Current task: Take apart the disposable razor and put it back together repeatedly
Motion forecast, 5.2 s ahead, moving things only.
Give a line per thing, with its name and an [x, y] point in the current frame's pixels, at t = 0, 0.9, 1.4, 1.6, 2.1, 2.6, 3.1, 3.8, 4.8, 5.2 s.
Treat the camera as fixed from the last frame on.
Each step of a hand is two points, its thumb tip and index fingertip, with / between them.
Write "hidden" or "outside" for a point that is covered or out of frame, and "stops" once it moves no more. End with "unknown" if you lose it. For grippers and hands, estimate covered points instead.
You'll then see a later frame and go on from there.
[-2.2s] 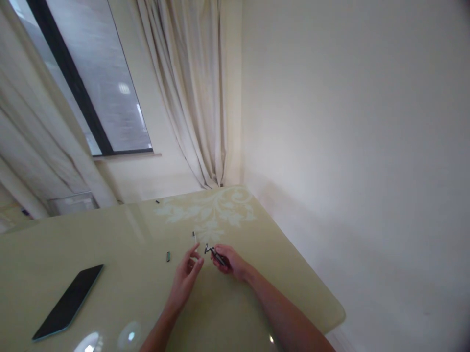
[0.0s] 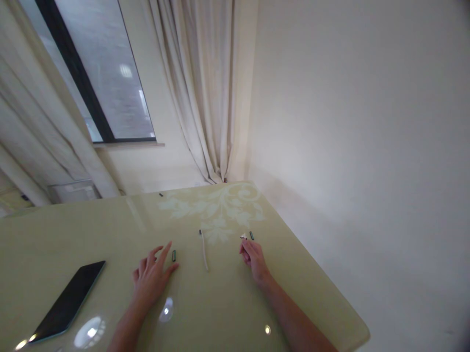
black and silver razor handle: [245, 242] [229, 254] [221, 256] [222, 257] [222, 261] [215, 265] [215, 266] [216, 267] [216, 266] [222, 262]
green razor cartridge: [174, 256] [176, 265] [210, 261] [213, 264] [213, 268] [208, 264] [207, 266] [208, 266] [210, 266] [206, 260]
left hand: [170, 260]/[170, 245] [179, 273]/[179, 259] [207, 267]/[208, 256] [213, 270]/[213, 256] [214, 276]/[214, 260] [207, 272]/[210, 257] [208, 273]/[210, 259] [209, 273]/[210, 259] [212, 273]/[211, 260] [208, 265]/[206, 255]
right hand: [244, 239]/[241, 253] [219, 255]/[224, 262] [214, 258]/[215, 269] [214, 262]/[216, 269] [210, 267]/[211, 272] [216, 262]/[216, 282] [216, 265]/[211, 283] [217, 266]/[212, 283] [215, 264]/[225, 281] [214, 265]/[218, 263]

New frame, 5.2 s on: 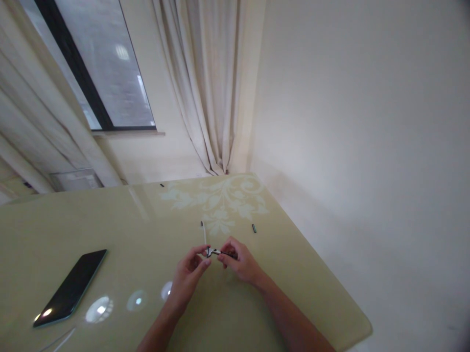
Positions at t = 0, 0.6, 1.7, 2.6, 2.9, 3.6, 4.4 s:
black and silver razor handle: [224, 254] [265, 224] [265, 232] stops
green razor cartridge: [254, 229] [254, 229] [250, 233] [216, 260] [216, 261] [219, 267] [200, 252]
green razor cartridge: [209, 252] [258, 217] stops
white toothbrush: [205, 238] [203, 241] [271, 225] [222, 245] [225, 244] [224, 248] [216, 253]
left hand: [211, 257]/[209, 247] [207, 256]/[203, 265] [252, 234]/[248, 231] [219, 261]/[214, 261] [219, 263]/[216, 256] [220, 271]/[220, 254] [202, 255]/[201, 244]
right hand: [216, 257]/[220, 255] [263, 222]/[262, 227] [262, 227]/[262, 239] [218, 252]/[222, 262] [218, 254]/[221, 260] [217, 257]/[219, 264] [218, 254]/[209, 246]

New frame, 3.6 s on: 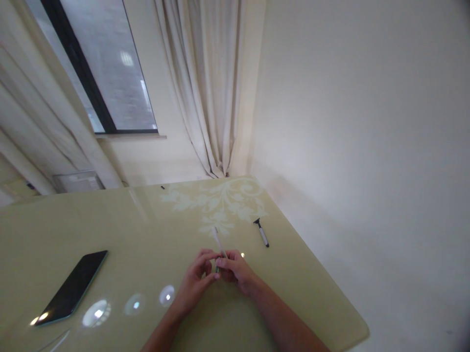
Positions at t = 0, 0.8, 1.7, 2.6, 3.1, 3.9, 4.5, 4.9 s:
green razor cartridge: [217, 268] [199, 254] [197, 252] [195, 253] [197, 255] [204, 255] [248, 234] [250, 233]
white toothbrush: [222, 249] [215, 255] [215, 253] [210, 259] [214, 258] [242, 240] [276, 228] [274, 228]
left hand: [218, 272]/[219, 256] [201, 257]/[200, 246] [198, 257]/[201, 247] [196, 256]/[201, 246] [199, 258]/[204, 248] [204, 259]/[208, 251] [249, 239]/[247, 229] [250, 236]/[247, 230]
right hand: [215, 259]/[218, 266] [217, 256]/[208, 248] [216, 260]/[206, 252] [215, 261]/[205, 253] [217, 262]/[208, 253] [242, 246]/[235, 235] [276, 232]/[270, 227] [274, 234]/[270, 231]

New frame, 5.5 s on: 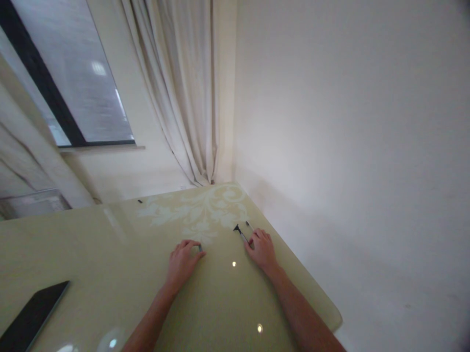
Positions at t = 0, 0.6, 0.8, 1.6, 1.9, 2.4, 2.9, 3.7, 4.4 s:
black and silver razor handle: [243, 238] [174, 257] [170, 261] [171, 258] [171, 258] [168, 260] [212, 265] [205, 279] [246, 240]
green razor cartridge: [201, 248] [156, 262] [155, 262] stops
green razor cartridge: [236, 227] [173, 243] [168, 245] [168, 244] [168, 244] [164, 245] [203, 250] [192, 269] [230, 237]
white toothbrush: [253, 230] [253, 230] [253, 230] [195, 246] [180, 251] [181, 255] stops
left hand: [200, 251]/[200, 245] [157, 265]/[159, 259] [155, 264]/[158, 257] [173, 264]/[167, 277] [176, 268]/[170, 278] [171, 266]/[170, 276] [199, 272]/[199, 279] [193, 278]/[193, 265] [230, 242]/[230, 233]
right hand: [248, 241]/[249, 244] [176, 262]/[177, 262] [176, 259]/[182, 259] [206, 252]/[201, 246] [187, 261]/[183, 254] [208, 260]/[207, 263] [206, 259]/[203, 264] [205, 263]/[201, 293] [250, 226]/[242, 241]

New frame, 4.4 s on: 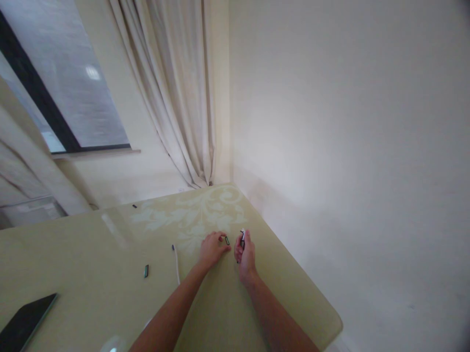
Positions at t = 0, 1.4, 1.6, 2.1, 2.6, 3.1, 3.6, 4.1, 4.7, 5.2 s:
black and silver razor handle: [242, 243] [194, 274] [200, 269] [192, 286] [191, 277] [190, 281] [190, 280] [191, 280] [237, 233] [237, 244]
green razor cartridge: [146, 271] [180, 274] [187, 267] [181, 286] [175, 276] [176, 278] [174, 280] [175, 280] [231, 226] [231, 230]
white toothbrush: [177, 265] [177, 265] [177, 265] [177, 265] [177, 265] [177, 265] [177, 265] [177, 265] [177, 265] [203, 246]
left hand: [227, 246]/[227, 236] [179, 284]/[181, 270] [172, 277]/[177, 275] [181, 285]/[187, 278] [173, 283]/[180, 267] [176, 285]/[180, 269] [176, 288]/[179, 273] [179, 286]/[180, 270] [192, 278]/[181, 292] [202, 264]/[199, 277]
right hand: [246, 229]/[238, 245] [179, 277]/[178, 285] [181, 272]/[186, 275] [184, 285]/[178, 280] [182, 279]/[180, 277] [180, 281]/[176, 285] [177, 282]/[175, 287] [179, 282]/[178, 288] [235, 233]/[236, 234] [214, 239]/[214, 249]

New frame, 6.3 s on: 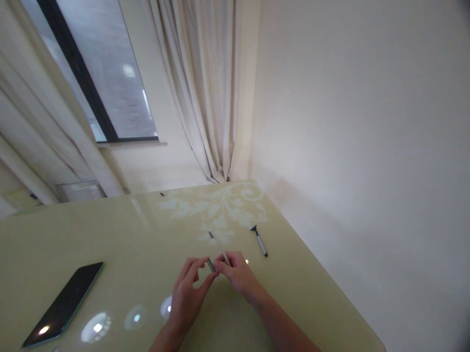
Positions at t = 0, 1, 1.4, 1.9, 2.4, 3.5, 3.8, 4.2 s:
green razor cartridge: [211, 266] [214, 279] [194, 264] [191, 262] [189, 263] [188, 263] [188, 264] [192, 264]
white toothbrush: [222, 252] [214, 257] [208, 255] [206, 261] [205, 262] [205, 264] [203, 265] [205, 262]
left hand: [215, 273]/[208, 260] [217, 282]/[217, 264] [197, 269]/[196, 253] [191, 267]/[193, 256] stops
right hand: [211, 264]/[215, 271] [211, 268]/[213, 276] [215, 263]/[208, 254] [211, 269]/[204, 257] [208, 271]/[202, 258] [208, 275]/[201, 263] [209, 273]/[203, 261] [209, 272]/[203, 260]

